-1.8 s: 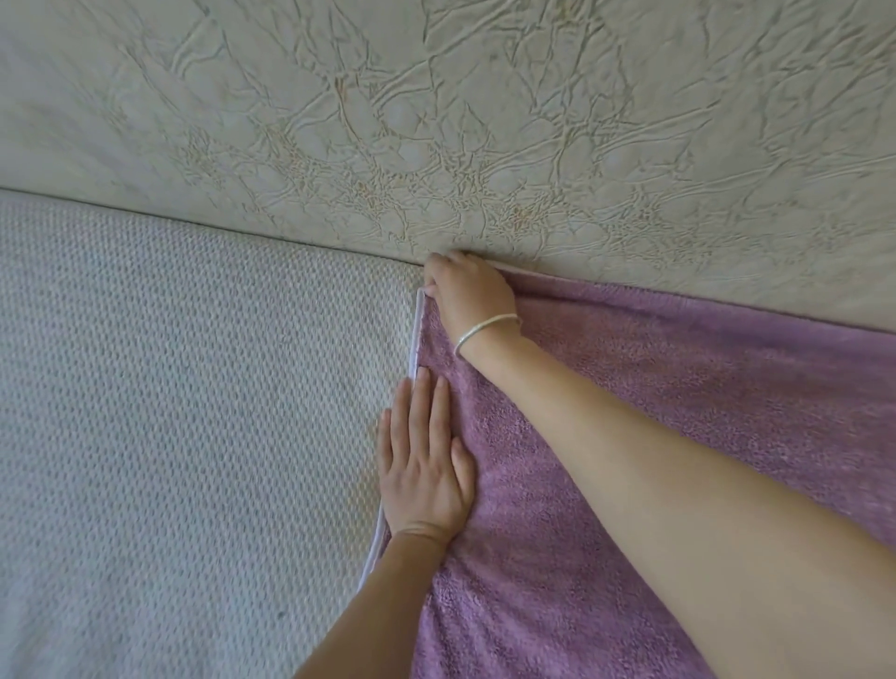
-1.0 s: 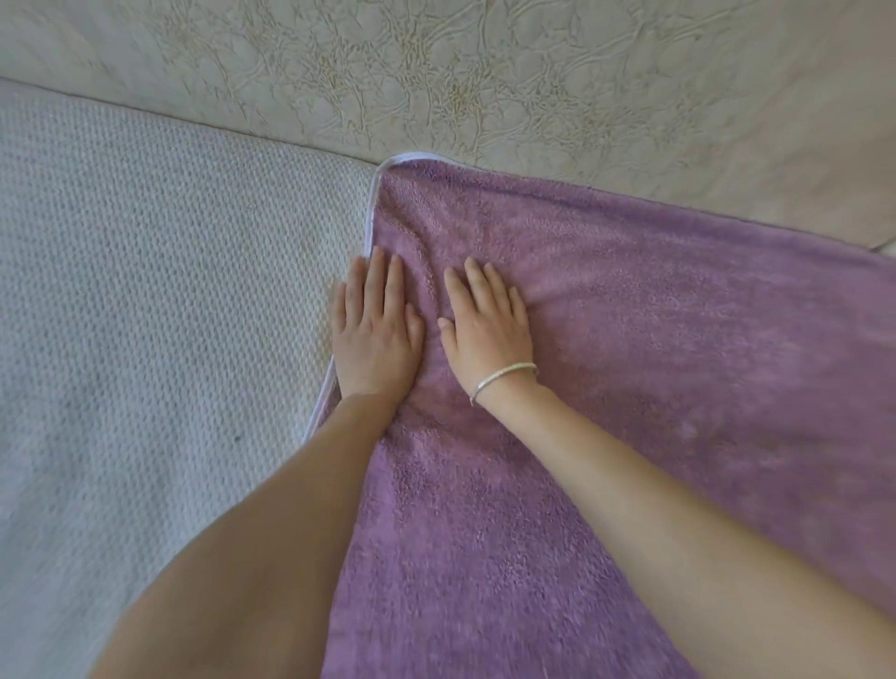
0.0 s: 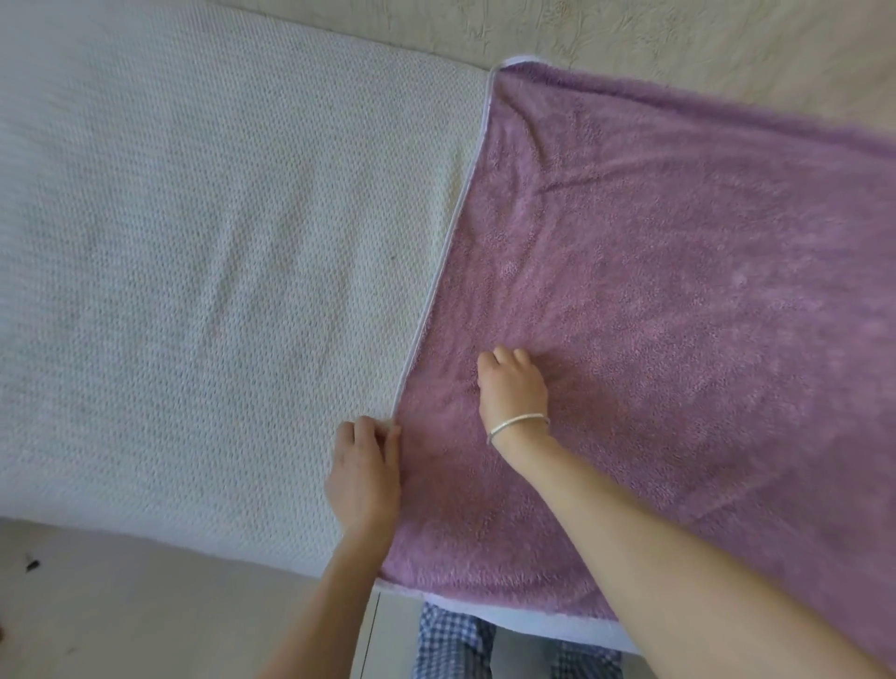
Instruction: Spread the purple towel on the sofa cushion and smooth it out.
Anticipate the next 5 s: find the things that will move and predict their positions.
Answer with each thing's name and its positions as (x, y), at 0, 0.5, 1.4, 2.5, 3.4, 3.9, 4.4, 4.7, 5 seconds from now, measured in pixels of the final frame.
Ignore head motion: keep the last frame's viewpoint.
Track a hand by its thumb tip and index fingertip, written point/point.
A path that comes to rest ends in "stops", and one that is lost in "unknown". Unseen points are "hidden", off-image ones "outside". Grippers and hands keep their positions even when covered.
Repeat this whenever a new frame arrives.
purple towel: (658, 357) (665, 349) (663, 344) (660, 363) (644, 364) (659, 371) (657, 383) (715, 384) (738, 393)
left hand: (387, 422)/(375, 434) (361, 435)/(354, 454) (365, 500)/(347, 530) (488, 602)/(495, 606) (599, 660)/(633, 652) outside (788, 666)/(792, 649) outside outside
right hand: (489, 393)/(478, 402) (475, 421)/(473, 399) (470, 528)/(470, 511) (579, 616)/(569, 628) (745, 656)/(733, 670) outside outside outside outside

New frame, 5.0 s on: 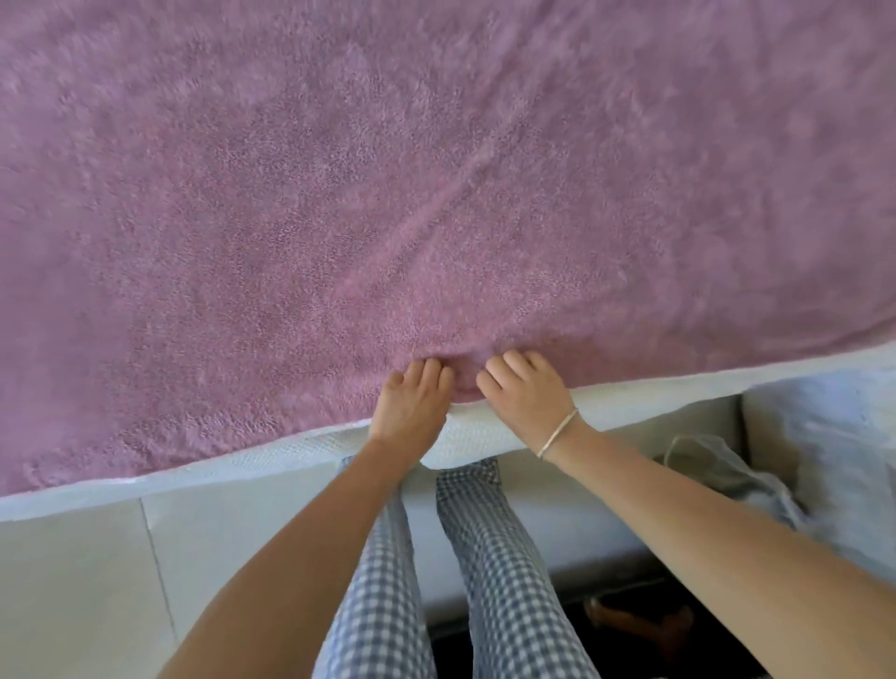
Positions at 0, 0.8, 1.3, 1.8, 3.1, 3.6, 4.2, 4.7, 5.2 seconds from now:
purple towel: (420, 203) (420, 185) (443, 182) (459, 200) (459, 181) (459, 181) (500, 160) (517, 138) (542, 117)
left hand: (413, 434)/(428, 413) (471, 445)/(487, 417) (641, 402)/(653, 373) (664, 429)/(686, 408) (789, 212)/(775, 207) outside outside outside outside
right hand: (496, 376)/(495, 393) (585, 384)/(579, 381) (696, 375)/(699, 356) (730, 364)/(725, 378) (814, 271)/(834, 269) outside outside outside outside

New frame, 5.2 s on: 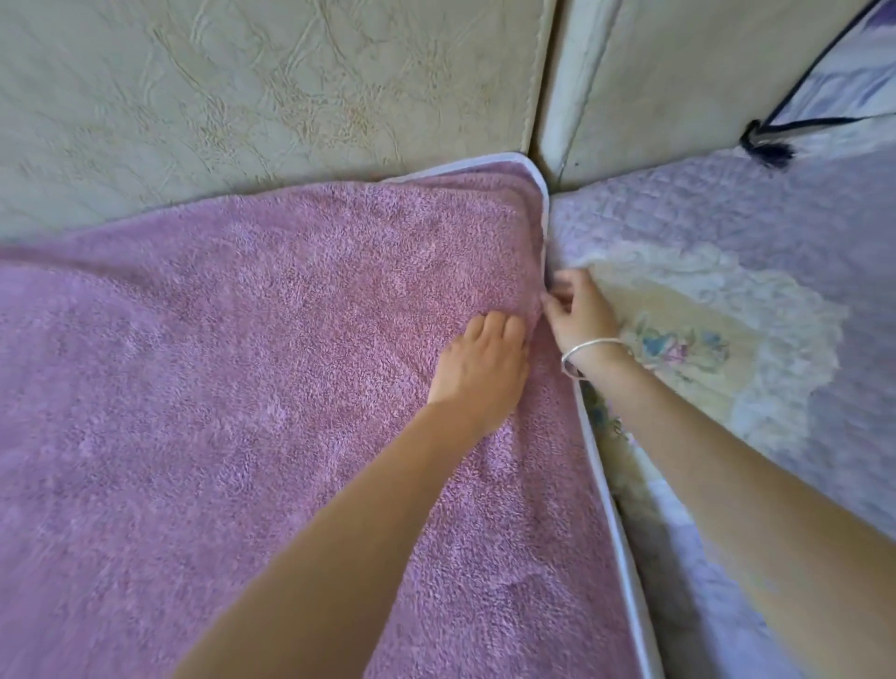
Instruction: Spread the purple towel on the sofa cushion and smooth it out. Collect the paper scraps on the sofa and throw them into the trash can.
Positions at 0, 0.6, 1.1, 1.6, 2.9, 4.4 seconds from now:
purple towel: (280, 427) (283, 393) (293, 378) (307, 382) (360, 326) (360, 326)
left hand: (525, 332)/(514, 326) (592, 393)/(607, 387) (629, 543)/(619, 527) (642, 545)/(634, 526) unknown
right hand: (540, 294)/(550, 279) (615, 446)/(611, 446) (612, 630)/outside (657, 654)/outside unknown

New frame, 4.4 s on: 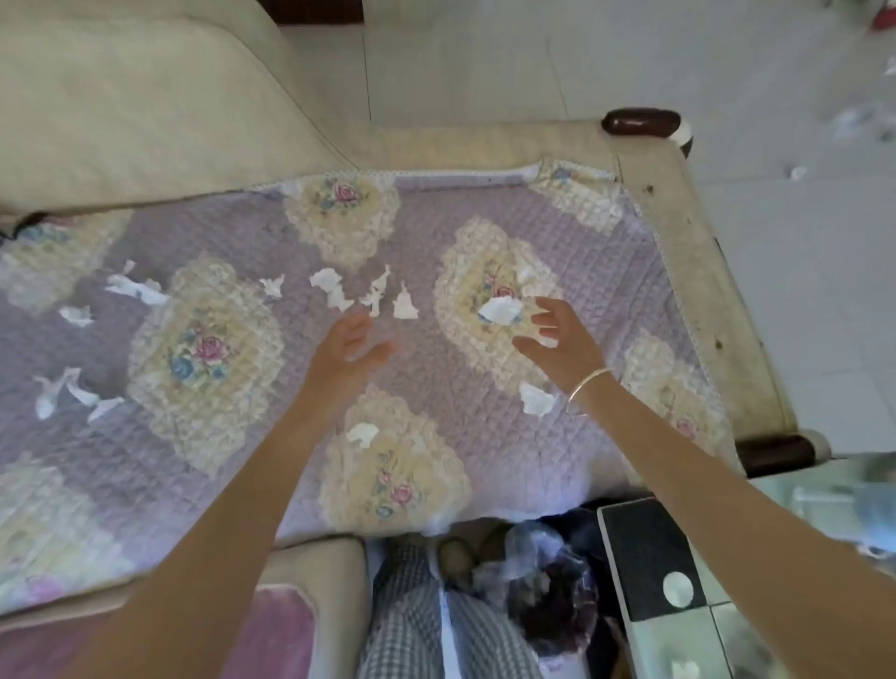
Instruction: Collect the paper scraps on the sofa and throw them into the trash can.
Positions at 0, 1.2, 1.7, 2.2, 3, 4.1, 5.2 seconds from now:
small white paper scrap: (361, 435) (400, 325) (413, 325) (377, 314) (269, 276) (432, 402) (545, 584)
white paper scrap: (536, 400) (517, 353) (500, 308) (371, 286) (327, 268) (490, 410) (548, 601)
wide white paper scrap: (500, 309) (500, 309) (487, 309) (374, 289) (331, 269) (491, 410) (548, 600)
pointed white paper scrap: (405, 304) (405, 304) (415, 326) (379, 315) (274, 274) (436, 397) (548, 581)
ragged white paper strip: (375, 291) (375, 291) (375, 291) (374, 308) (277, 271) (436, 397) (549, 583)
rounded white paper scrap: (326, 280) (326, 280) (326, 280) (326, 280) (329, 268) (491, 410) (548, 600)
white paper scrap: (339, 298) (339, 298) (339, 298) (339, 298) (339, 298) (490, 410) (549, 601)
small white paper scrap: (272, 286) (272, 286) (272, 286) (272, 286) (265, 276) (436, 397) (547, 580)
left hand: (391, 337)/(370, 307) (398, 327)/(399, 318) (397, 335)/(413, 313) (368, 331)/(374, 305) (273, 274)/(255, 269) (431, 400)/(424, 412) (545, 583)/(536, 570)
right hand: (513, 337)/(531, 302) (514, 351)/(516, 342) (492, 306)/(503, 303) (376, 288)/(358, 275) (323, 267)/(324, 279) (482, 409)/(493, 416) (546, 618)/(549, 602)

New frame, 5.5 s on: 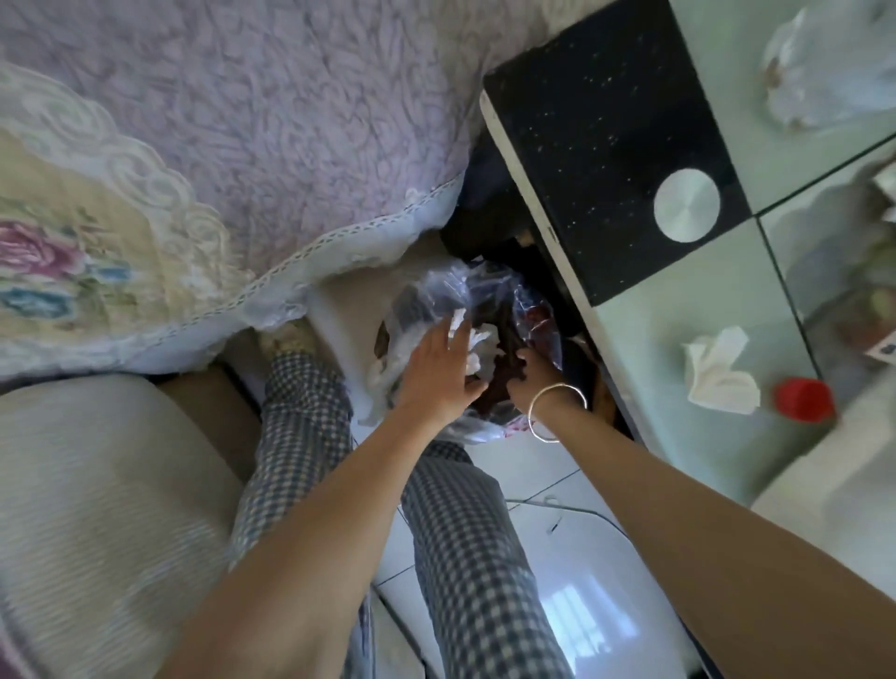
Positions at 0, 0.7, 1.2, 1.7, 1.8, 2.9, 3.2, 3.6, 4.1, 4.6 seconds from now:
left hand: (486, 369)/(466, 309) (90, 75)/outside unknown
right hand: (509, 377)/(514, 352) (237, 102)/outside unknown

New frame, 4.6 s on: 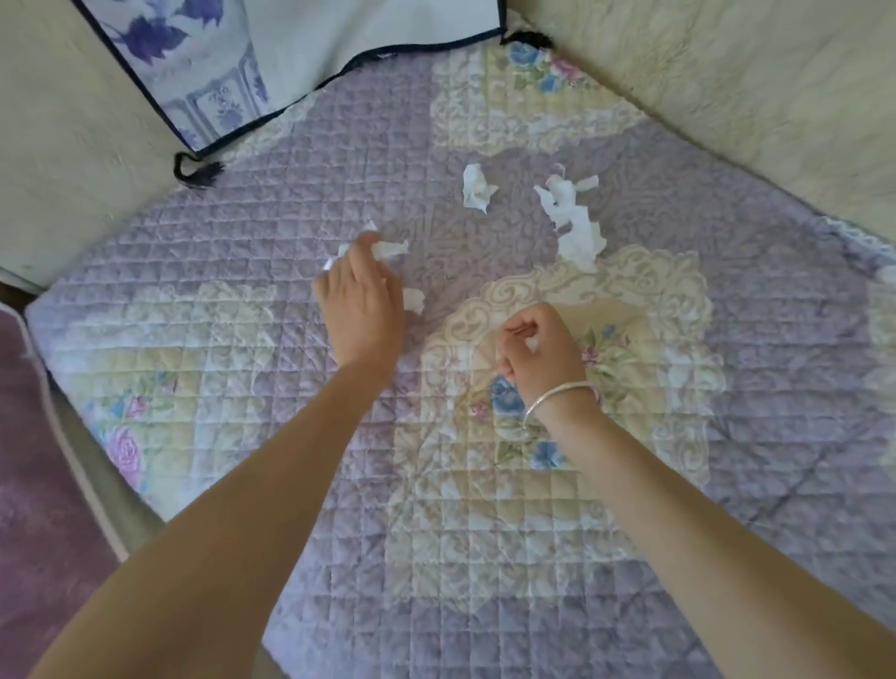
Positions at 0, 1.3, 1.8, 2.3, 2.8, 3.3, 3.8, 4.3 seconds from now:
twisted white paper strip: (571, 218) (453, 208) (548, 310) (869, 634) hidden hidden outside outside
small crumpled paper scrap: (477, 186) (444, 203) (549, 310) (876, 639) hidden hidden outside outside
forked white paper scrap: (367, 249) (426, 260) (401, 234) (689, 496) outside outside outside outside
bent white paper strip: (412, 300) (423, 248) (412, 238) (745, 541) hidden hidden outside outside
left hand: (367, 264)/(369, 247) (394, 266)/(397, 264) (392, 250)/(391, 237) (769, 544)/(707, 564) unknown
right hand: (508, 329)/(500, 327) (445, 199)/(453, 198) (545, 310)/(519, 309) (822, 586)/(841, 627) unknown

